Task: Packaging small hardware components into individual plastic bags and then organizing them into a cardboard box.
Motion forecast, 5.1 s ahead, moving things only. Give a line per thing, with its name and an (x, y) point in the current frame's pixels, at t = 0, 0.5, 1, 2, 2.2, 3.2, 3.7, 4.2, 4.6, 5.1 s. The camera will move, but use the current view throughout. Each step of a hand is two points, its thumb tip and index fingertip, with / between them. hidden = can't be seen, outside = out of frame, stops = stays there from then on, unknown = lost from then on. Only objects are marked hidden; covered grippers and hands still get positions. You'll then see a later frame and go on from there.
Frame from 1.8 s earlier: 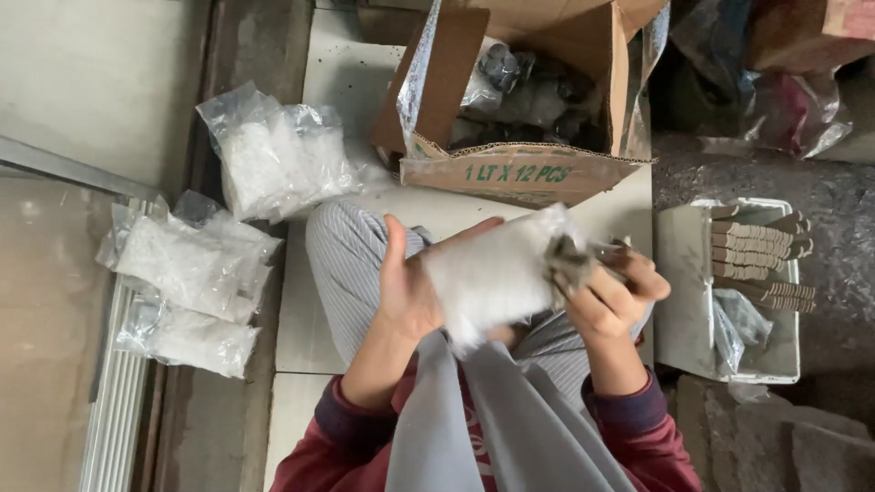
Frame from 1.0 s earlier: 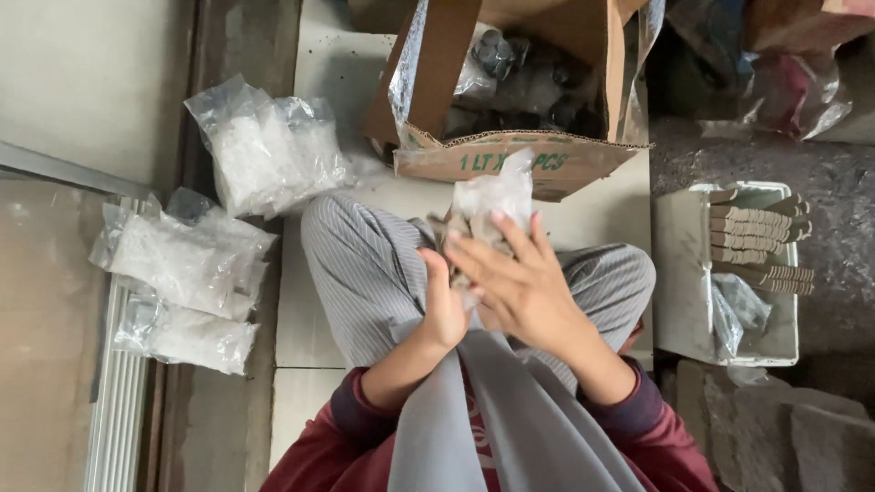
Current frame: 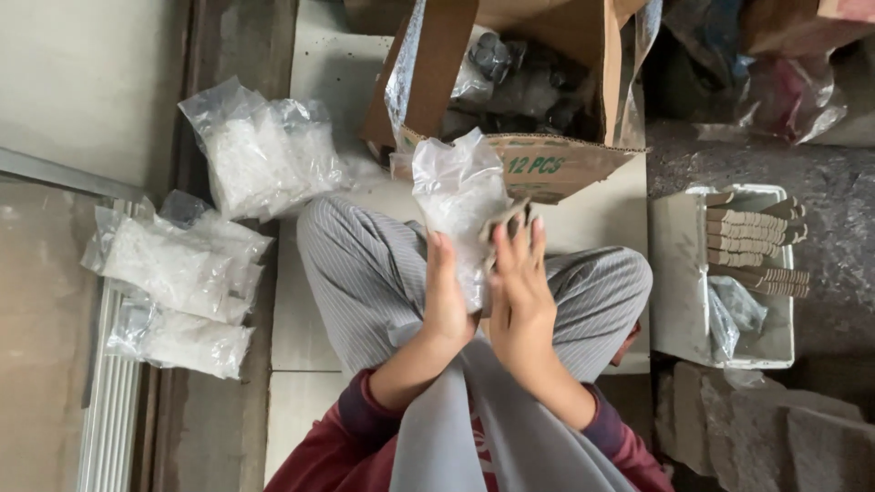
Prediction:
clear plastic bag of white parts: (461, 212) (487, 240) (487, 245) (492, 271) (497, 266) (479, 269) (478, 275) (476, 291) (482, 299) (480, 298)
olive-gray wiping cloth: (506, 230) (532, 276) (540, 272) (525, 256) (530, 256) (507, 263) (505, 265) (516, 279) (512, 285) (521, 292)
left hand: (442, 219)/(437, 199) (446, 247)/(465, 205) (477, 225)/(476, 230) (488, 249)/(499, 255) (491, 252)/(498, 257) (479, 249)/(485, 249) (487, 258)/(487, 260) (467, 259)/(470, 293) (466, 275)/(484, 286) (511, 279)/(506, 263)
right hand: (497, 273)/(497, 231) (520, 282)/(515, 262) (596, 247)/(567, 254) (492, 263)/(526, 249) (498, 259)/(519, 247) (491, 269)/(503, 252) (481, 289)/(487, 249) (502, 278)/(490, 267) (476, 294)/(483, 280) (515, 285)/(500, 271)

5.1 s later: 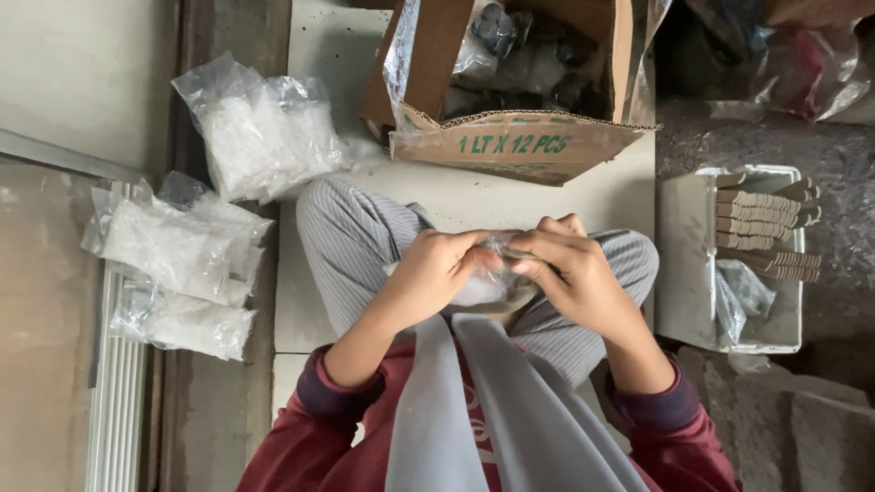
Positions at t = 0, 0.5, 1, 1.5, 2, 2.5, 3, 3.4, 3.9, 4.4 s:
clear plastic bag of white parts: (477, 277) (479, 278) (485, 276) (497, 280) (498, 281) (497, 260) (484, 243) (472, 229) (455, 195) (444, 198)
olive-gray wiping cloth: (520, 271) (533, 281) (534, 260) (539, 258) (546, 266) (590, 258) (508, 192) (519, 245) (538, 248) (529, 280)
left hand: (509, 257)/(504, 241) (507, 233)/(487, 267) (496, 235)/(471, 255) (503, 248)/(484, 256) (497, 246)/(479, 269) (484, 226)/(479, 273) (461, 228)/(473, 271) (398, 208)/(444, 179) (366, 153)/(404, 112) (399, 203)/(421, 144)
right hand: (513, 264)/(498, 249) (499, 314)/(509, 289) (519, 265)/(499, 263) (528, 267)/(526, 288) (522, 279)/(526, 259) (628, 206)/(629, 196) (516, 212)/(515, 152) (537, 224)/(496, 198) (532, 246)/(537, 242) (523, 276)/(520, 262)

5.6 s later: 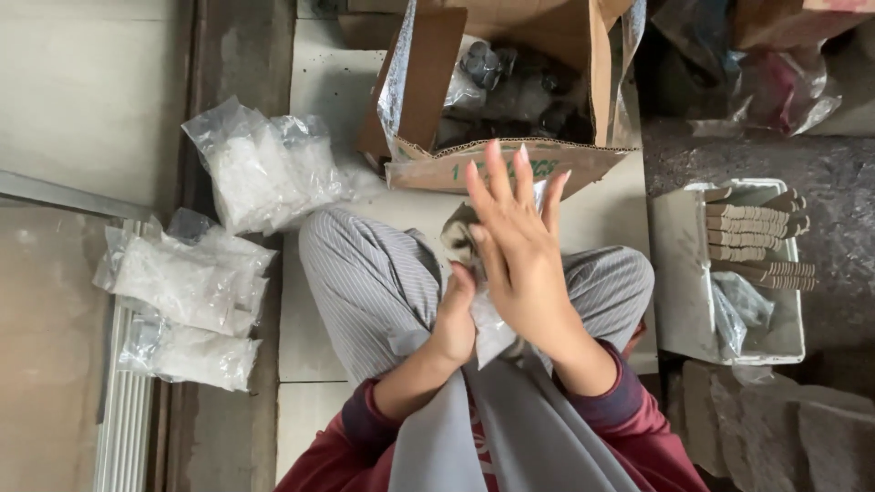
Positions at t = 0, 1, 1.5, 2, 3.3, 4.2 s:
clear plastic bag of white parts: (489, 314) (481, 265) (444, 189) (437, 221) (421, 222) (438, 224)
olive-gray wiping cloth: (463, 235) (470, 251) (440, 258) (495, 236) (570, 270) (471, 249)
left hand: (457, 254)/(490, 234) (440, 231)/(469, 197) (416, 225)/(453, 207) (385, 226)/(413, 180) (375, 215)/(383, 162) (405, 250)/(467, 216)
right hand: (477, 220)/(469, 166) (510, 223)/(468, 218) (453, 270)/(444, 232) (501, 233)/(495, 214) (552, 308)/(588, 250) (458, 293)/(434, 274)

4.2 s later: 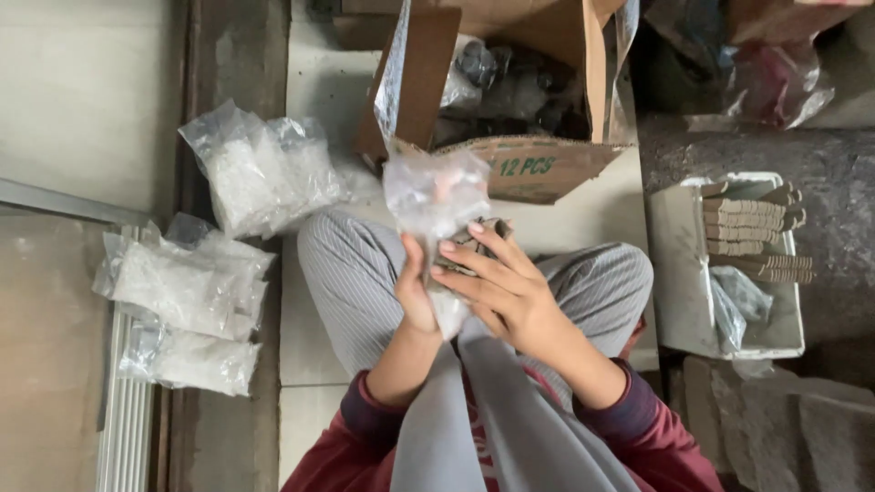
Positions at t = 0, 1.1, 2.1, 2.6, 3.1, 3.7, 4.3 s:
clear plastic bag of white parts: (440, 225) (472, 255) (429, 226) (448, 277) (431, 222) (426, 235) (453, 213)
olive-gray wiping cloth: (473, 249) (520, 241) (566, 295) (439, 207) (445, 295) (481, 265) (548, 240)
left hand: (408, 251)/(469, 217) (438, 252)/(476, 206) (387, 220)/(415, 153) (412, 250)/(447, 196) (387, 232)/(438, 193) (414, 230)/(431, 186) (497, 256)/(449, 208)
right hand: (460, 292)/(436, 274) (516, 264)/(513, 234) (551, 322)/(562, 290) (460, 214)/(440, 170) (445, 329)/(432, 310) (493, 257)/(475, 248) (567, 228)/(555, 217)

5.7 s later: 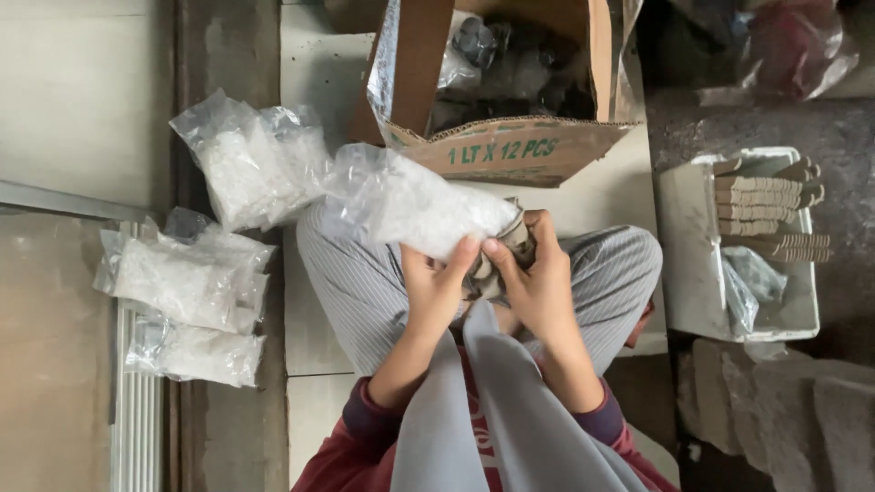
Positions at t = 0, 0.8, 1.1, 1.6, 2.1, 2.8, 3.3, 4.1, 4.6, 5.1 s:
clear plastic bag of white parts: (417, 205) (158, 355) (149, 350) (196, 355) stops
olive-gray wiping cloth: (503, 253) (217, 337) (275, 311) (351, 275) (596, 111) hidden hidden hidden hidden hidden
clear plastic bag of white parts: hidden hidden hidden hidden hidden hidden hidden hidden (415, 124) (468, 17)
open cardboard box: (498, 74) (498, 74) (498, 74) (498, 74) (498, 74) (508, 106) (501, 97) (511, 112) (507, 101) (508, 62)
left hand: (477, 242)/(435, 206) (181, 356)/(132, 370) (173, 353)/(112, 388) (197, 323)/(168, 334) (470, 119)/(470, 82) (495, 130)/(507, 130) (494, 138)/(504, 132) (448, 139)/(443, 143) (418, 99)/(412, 64) (451, 53)/(459, 48)
right hand: (490, 246)/(510, 234) (201, 354)/(176, 320) (215, 350)/(180, 351) (326, 286)/(345, 281) (565, 121)/(572, 111) (433, 136)/(434, 144) (448, 103)/(440, 114) (446, 108)/(454, 113) (421, 123)/(451, 137) (481, 37)/(503, 24)

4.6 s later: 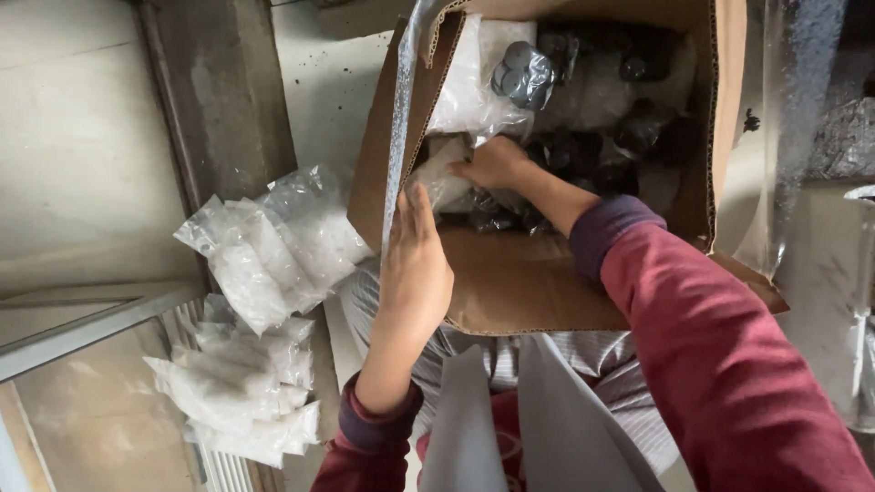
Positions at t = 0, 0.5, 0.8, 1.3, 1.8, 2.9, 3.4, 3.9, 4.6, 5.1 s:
olive-gray wiping cloth: hidden hidden (700, 473) outside outside (601, 474) (592, 450) (577, 448) outside outside
clear plastic bag of white parts: (442, 175) (492, 167) (500, 405) outside (492, 376) (521, 379) (523, 439) (518, 491) outside outside
open cardboard box: (561, 144) (561, 125) (559, 154) stops
left hand: (432, 240)/(421, 187) (464, 263)/(479, 221) (427, 379)/(548, 332) outside/(542, 471) (454, 393)/(450, 344) (528, 378)/(515, 341) (489, 439)/(472, 391) (518, 468)/(519, 458) outside outside
right hand: (447, 180)/(488, 181) (512, 195)/(545, 178) (568, 488)/outside outside outside/(531, 421) (576, 469)/(589, 436) (549, 461)/(550, 464) (587, 439)/(577, 411) outside (607, 482)/(628, 463)

